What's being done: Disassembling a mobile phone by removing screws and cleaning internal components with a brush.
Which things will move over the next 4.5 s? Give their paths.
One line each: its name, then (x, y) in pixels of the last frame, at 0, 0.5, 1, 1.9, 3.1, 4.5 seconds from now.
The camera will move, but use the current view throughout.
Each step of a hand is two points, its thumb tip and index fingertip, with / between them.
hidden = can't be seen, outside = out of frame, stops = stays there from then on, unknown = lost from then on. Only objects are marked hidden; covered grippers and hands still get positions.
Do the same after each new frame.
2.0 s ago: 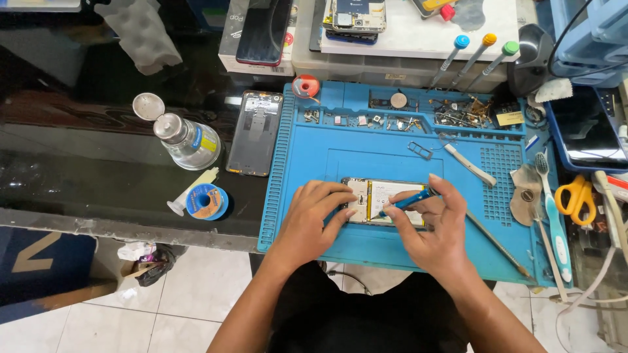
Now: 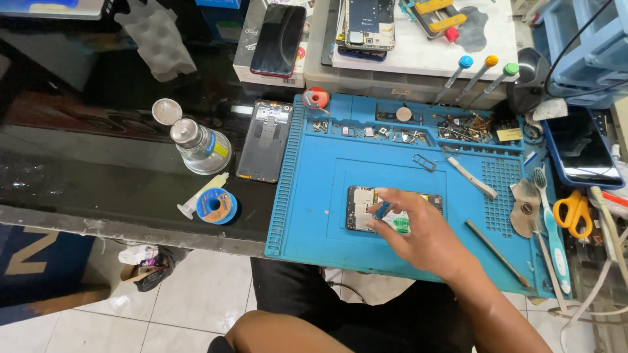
blue precision screwdriver: (384, 209) (383, 203) (384, 203) (382, 204) (382, 206) (400, 201)
right hand: (376, 224)/(379, 191) (377, 226)/(383, 178) (376, 227)/(387, 181) (374, 222)/(378, 184) (378, 219)/(383, 187) (389, 220)/(407, 176)

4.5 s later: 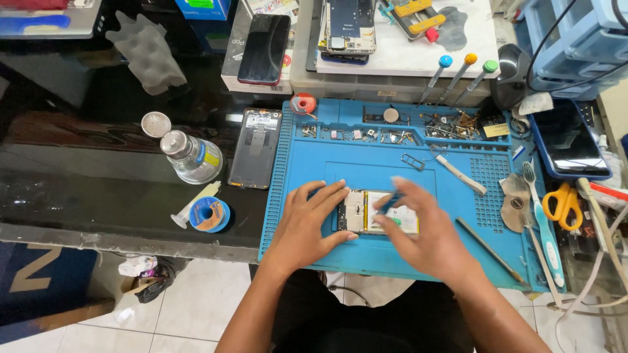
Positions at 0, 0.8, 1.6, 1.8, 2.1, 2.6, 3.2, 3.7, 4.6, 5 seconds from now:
blue precision screwdriver: (389, 203) (486, 207) stops
left hand: (353, 237)/(348, 192) (348, 240)/(344, 186) (348, 238)/(345, 187) (349, 238)/(346, 185) (348, 236)/(346, 185) (363, 188)/(353, 206) (359, 194)/(365, 205) (359, 207)/(364, 203) (275, 170)/(242, 149) (279, 166)/(253, 153)
right hand: (380, 222)/(394, 178) (487, 221)/(485, 197) (433, 223)/(439, 192) (433, 222)/(437, 191) (420, 220)/(425, 195) (422, 222)/(428, 195) (421, 227)/(430, 201) (420, 227)/(430, 201) (420, 225)/(428, 196) (424, 228)/(430, 205)

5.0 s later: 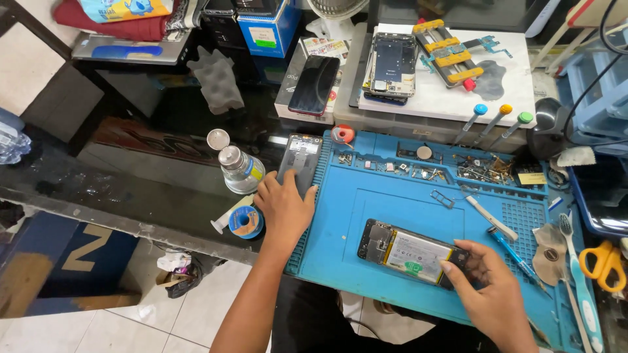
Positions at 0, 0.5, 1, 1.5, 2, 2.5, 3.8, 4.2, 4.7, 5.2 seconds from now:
opened phone with exposed white battery: (412, 254) (408, 253) (402, 255) (402, 257) (402, 254) (409, 252) (456, 267) stops
black phone back cover: (298, 167) (310, 178) (345, 192) (344, 203) (349, 220) (323, 232) (350, 209) (348, 210) (360, 218) (394, 241)
teal and white toothbrush: (582, 286) (582, 286) (582, 286) (582, 286) (582, 286) (582, 286) (451, 267) (444, 267) (437, 265) (445, 247)
left hand: (313, 187)/(292, 173) (274, 191)/(323, 188) (347, 218)/(351, 195) (361, 239)/(356, 214) (365, 242)/(365, 220) (356, 238)/(351, 220) (367, 224)/(370, 195) (365, 225)/(372, 199) (373, 225)/(374, 191) (402, 249)/(410, 228)
right hand: (447, 265)/(455, 243) (448, 264)/(449, 243) (435, 263)/(448, 240) (434, 269)/(448, 241) (432, 271)/(445, 243) (440, 277)/(448, 244) (478, 306)/(462, 274) (476, 302)/(457, 269) (453, 295)/(445, 275) (459, 283)/(451, 262)

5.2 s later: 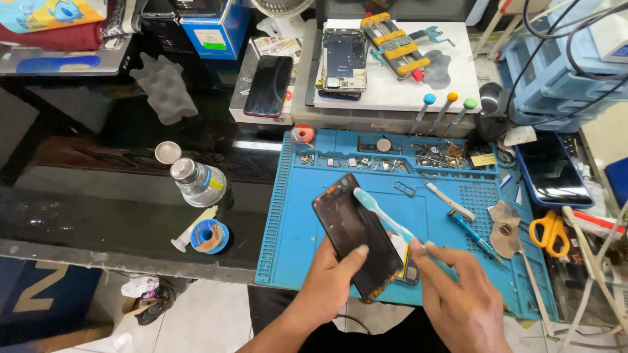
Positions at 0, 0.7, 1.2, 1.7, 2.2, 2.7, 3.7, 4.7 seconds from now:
black phone back cover: (357, 237) (362, 245) (369, 264) (363, 275) (364, 257) (332, 204) (295, 197) (333, 211)
teal and white toothbrush: (407, 236) (384, 254) (421, 234) (439, 249) (457, 221) (378, 271) (406, 249) (439, 275)
left hand: (365, 244)/(372, 223) (308, 212)/(396, 229) (311, 218)/(402, 236) (314, 211)/(402, 246) (311, 205)/(397, 230) (275, 179)/(355, 170) (239, 205)/(296, 150) (293, 181)/(337, 164)
right hand: (423, 270)/(413, 251) (391, 282)/(396, 272) (435, 257)/(432, 254) (453, 264)/(453, 263) (474, 225)/(474, 229) (404, 296)/(386, 278) (420, 277)/(414, 269) (434, 279)/(449, 283)

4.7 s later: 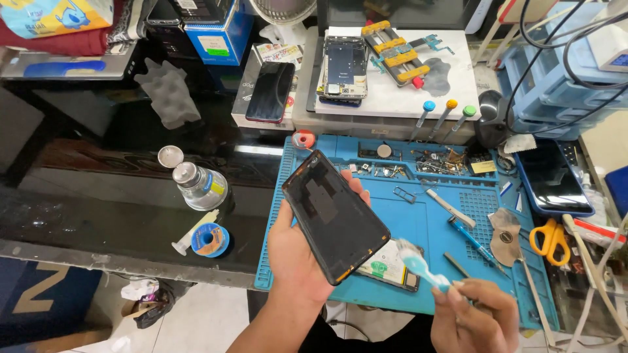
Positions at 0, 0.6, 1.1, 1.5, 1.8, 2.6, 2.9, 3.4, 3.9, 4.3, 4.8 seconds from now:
opened phone with exposed white battery: (385, 264) (385, 264) (385, 264) (385, 264) (385, 264) (385, 264) (385, 264) (385, 264) (364, 251) (361, 251) (394, 208)
black phone back cover: (336, 217) (341, 211) (293, 208) (308, 257) (308, 263) (295, 203) (313, 204) (336, 215) (283, 217) (290, 222) (346, 229)
teal and white toothbrush: (441, 283) (439, 285) (445, 275) (417, 280) (445, 262) (475, 248) (518, 240) (494, 249) stops
left hand: (296, 187)/(340, 170) (299, 181)/(340, 162) (228, 224)/(277, 164) (256, 299)/(348, 216) (257, 306)/(345, 219) (236, 193)/(291, 160) (252, 192)/(309, 142) (270, 206)/(349, 171) (229, 215)/(287, 182) (243, 213)/(296, 193) (305, 202)/(365, 204)
right hand: (436, 286)/(451, 291) (436, 290)/(450, 292) (443, 289)/(458, 283) (425, 299)/(425, 291) (449, 295)/(456, 287) (474, 265)/(486, 255) (520, 259)/(528, 244) (511, 261)/(524, 242) (379, 285)/(391, 232) (395, 265)/(391, 259) (473, 238)/(420, 219)

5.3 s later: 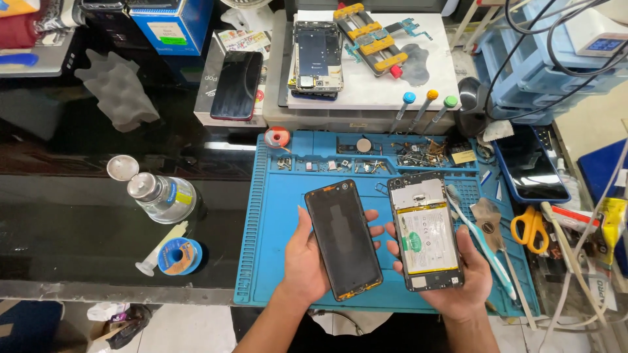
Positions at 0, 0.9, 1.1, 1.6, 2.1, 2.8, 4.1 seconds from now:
opened phone with exposed white battery: (424, 231) (344, 230) (366, 228) (389, 224) (392, 231) (420, 233) (406, 246)
black phone back cover: (343, 239) (349, 236) (351, 234) (341, 229) (355, 235) (368, 247) (374, 247)
left hand: (301, 207)/(365, 203) (325, 219)/(346, 191) (364, 218)/(361, 197) (347, 222)/(352, 198) (349, 217)/(357, 205) (351, 219)/(316, 186) (375, 229)/(378, 209)
right hand: (465, 227)/(412, 210) (363, 259)/(361, 223) (397, 237)/(392, 210) (399, 252)/(420, 196) (414, 252)/(417, 205) (426, 262)/(438, 206) (399, 268)/(398, 228)

